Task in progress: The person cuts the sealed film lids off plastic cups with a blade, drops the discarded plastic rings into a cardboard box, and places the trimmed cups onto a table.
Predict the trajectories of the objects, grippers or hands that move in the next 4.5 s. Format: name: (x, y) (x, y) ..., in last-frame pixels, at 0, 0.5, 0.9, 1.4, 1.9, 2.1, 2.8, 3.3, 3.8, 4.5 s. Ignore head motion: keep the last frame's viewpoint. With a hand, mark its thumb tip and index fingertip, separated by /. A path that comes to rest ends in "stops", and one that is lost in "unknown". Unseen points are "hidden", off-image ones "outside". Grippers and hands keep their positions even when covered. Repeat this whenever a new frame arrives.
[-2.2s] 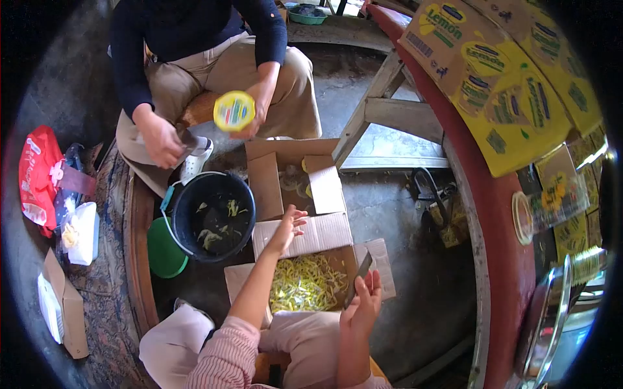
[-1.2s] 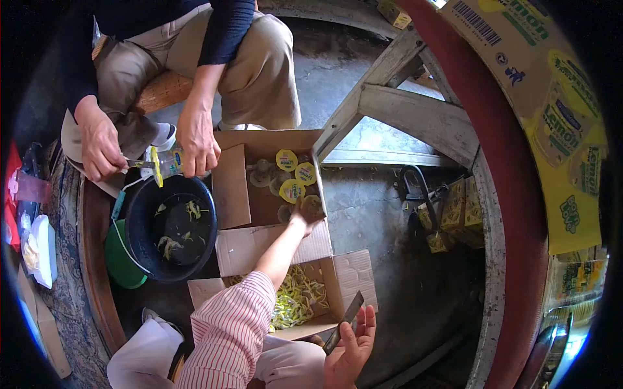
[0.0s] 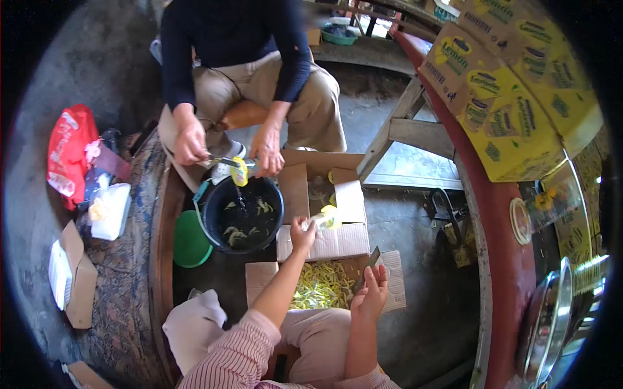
flat metal blade: (370, 265) (360, 266) (358, 270) (347, 266) (178, 324) (174, 318) (178, 312) (186, 305) (193, 301) (184, 294)
clear plastic cup with yellow lid: (322, 220) (271, 366) (212, 317) (203, 299) (187, 309) (187, 305) (193, 302) (197, 301) (190, 295) (193, 289)
left hand: (315, 221)/(307, 220) outside/(277, 348) (227, 337)/(213, 297) (222, 309)/(192, 287) (208, 322)/(179, 295) (208, 317)/(179, 290) (213, 314)/(186, 287) (217, 312)/(189, 286) (210, 306)/(181, 280) (212, 300)/(180, 279)
right hand: (367, 271)/(381, 265) (358, 271)/(372, 261) (357, 272)/(367, 263) (343, 277)/(357, 263) (199, 332)/(184, 327) (189, 324)/(177, 319) (191, 318)/(181, 313) (202, 309)/(188, 305) (215, 305)/(200, 301) (202, 304)/(186, 289)

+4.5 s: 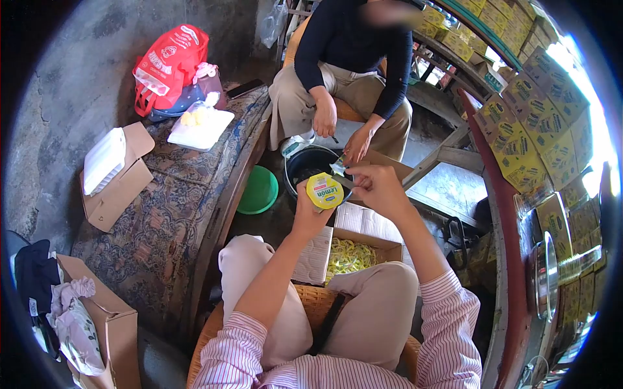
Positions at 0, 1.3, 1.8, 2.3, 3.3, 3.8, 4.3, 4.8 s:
flat metal blade: (343, 180) (332, 184) (332, 186) (330, 189) (331, 194) (344, 200) (387, 210) (398, 203)
clear plastic cup with yellow lid: (324, 193) (326, 195) (326, 194) (326, 194) (317, 189) (316, 190) (310, 191) (321, 187)
left hand: (337, 206)/(316, 181) (340, 206)/(318, 185) (340, 205)/(319, 184) (341, 206)/(318, 185) (334, 198)/(309, 181) (330, 199)/(307, 182) (323, 199)/(302, 184) (329, 194)/(316, 180)
right hand: (358, 189)/(350, 175) (345, 190)/(336, 181) (344, 191)/(334, 183) (341, 195)/(332, 185) (344, 197)/(334, 190) (354, 210)/(348, 195) (386, 213)/(389, 205) (398, 208)/(401, 200)

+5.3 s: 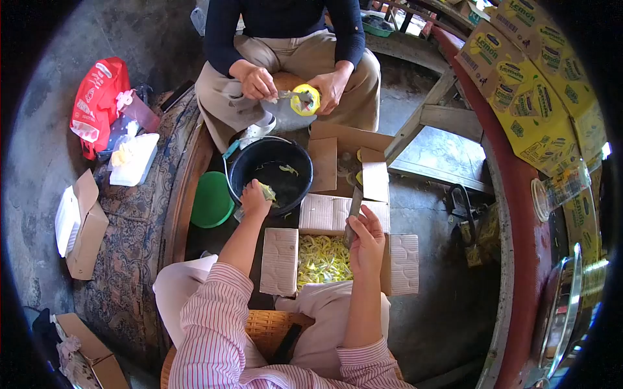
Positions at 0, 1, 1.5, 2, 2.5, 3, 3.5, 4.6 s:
clear plastic cup with yellow lid: (265, 193) (243, 185) (246, 183) (242, 178) (264, 178) (265, 192) (262, 190) (260, 187)
left hand: (268, 201)/(257, 183) (264, 189)/(262, 188) (267, 188)/(264, 187) (264, 182)/(261, 181) (264, 177)/(263, 172) (265, 196)/(266, 183) (261, 200)/(259, 187) (256, 198)/(253, 185)

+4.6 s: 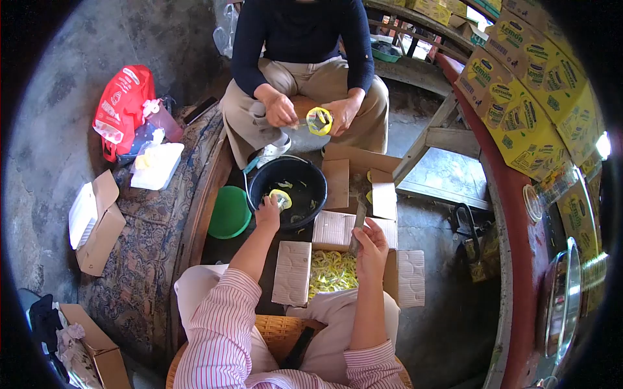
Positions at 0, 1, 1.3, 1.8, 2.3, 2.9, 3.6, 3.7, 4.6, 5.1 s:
flat metal blade: (358, 224) (341, 237) (315, 247) (281, 254) (288, 256) (286, 255) (287, 257) (288, 256) (292, 250) (292, 250)
clear plastic cup with yellow lid: (278, 200) (280, 229) (268, 256) (253, 245) (259, 258) (261, 254) (263, 253) (265, 253) (274, 257) (274, 259)
left hand: (275, 210)/(272, 199) (290, 250)/(273, 216) (287, 276)/(266, 250) (272, 264)/(252, 241) (281, 269)/(258, 246) (281, 267)/(275, 252) (278, 268)/(276, 254) (280, 270)/(278, 255) (287, 277)/(286, 257) (285, 282)/(283, 259)
right hand: (357, 229)/(366, 218) (339, 242)/(349, 227) (313, 255)/(320, 243) (284, 266)/(287, 258) (287, 268)/(291, 262) (286, 266)/(289, 261) (289, 268)/(290, 264) (289, 267)/(291, 263) (296, 264)/(295, 259) (299, 264)/(298, 257)

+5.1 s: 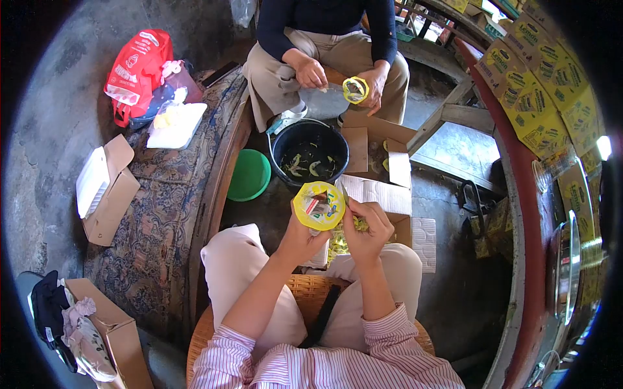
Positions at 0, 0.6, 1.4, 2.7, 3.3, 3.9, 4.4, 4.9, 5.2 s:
clear plastic cup with yellow lid: (318, 206) (319, 212) (318, 219) (324, 209) (320, 210) (319, 209) (318, 208) (324, 219) (324, 221)
left hand: (327, 230)/(328, 206) (334, 237)/(330, 203) (329, 246)/(328, 204) (333, 231)/(328, 198) (329, 234)/(329, 200) (328, 233)/(326, 201) (335, 228)/(327, 197) (336, 245)/(332, 207) (332, 247)/(332, 208)

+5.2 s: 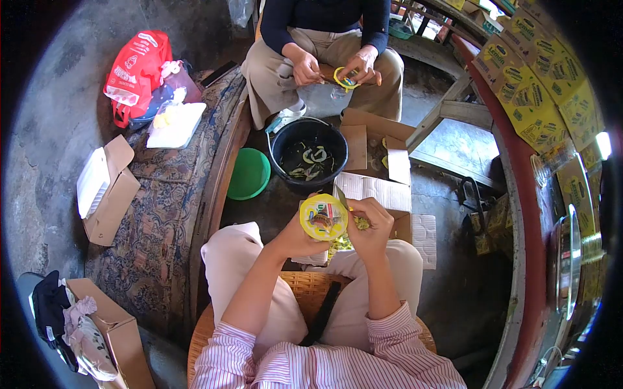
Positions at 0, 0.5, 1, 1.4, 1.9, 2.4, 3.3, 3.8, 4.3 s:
flat metal blade: (343, 198) (346, 197) (344, 199) (342, 199) (342, 199) (347, 195) (350, 195) (355, 192) (356, 193)
clear plastic cup with yellow lid: (323, 217) (318, 207) (319, 207) (317, 206) (320, 207) (326, 209) (322, 198) stops
left hand: (331, 242)/(331, 204) (326, 232)/(319, 191) (324, 229)/(320, 192) (324, 227)/(317, 190) (323, 228)/(319, 191) (330, 231)/(327, 196) (328, 220)/(321, 189) (331, 224)/(328, 195) (329, 221)/(326, 194)

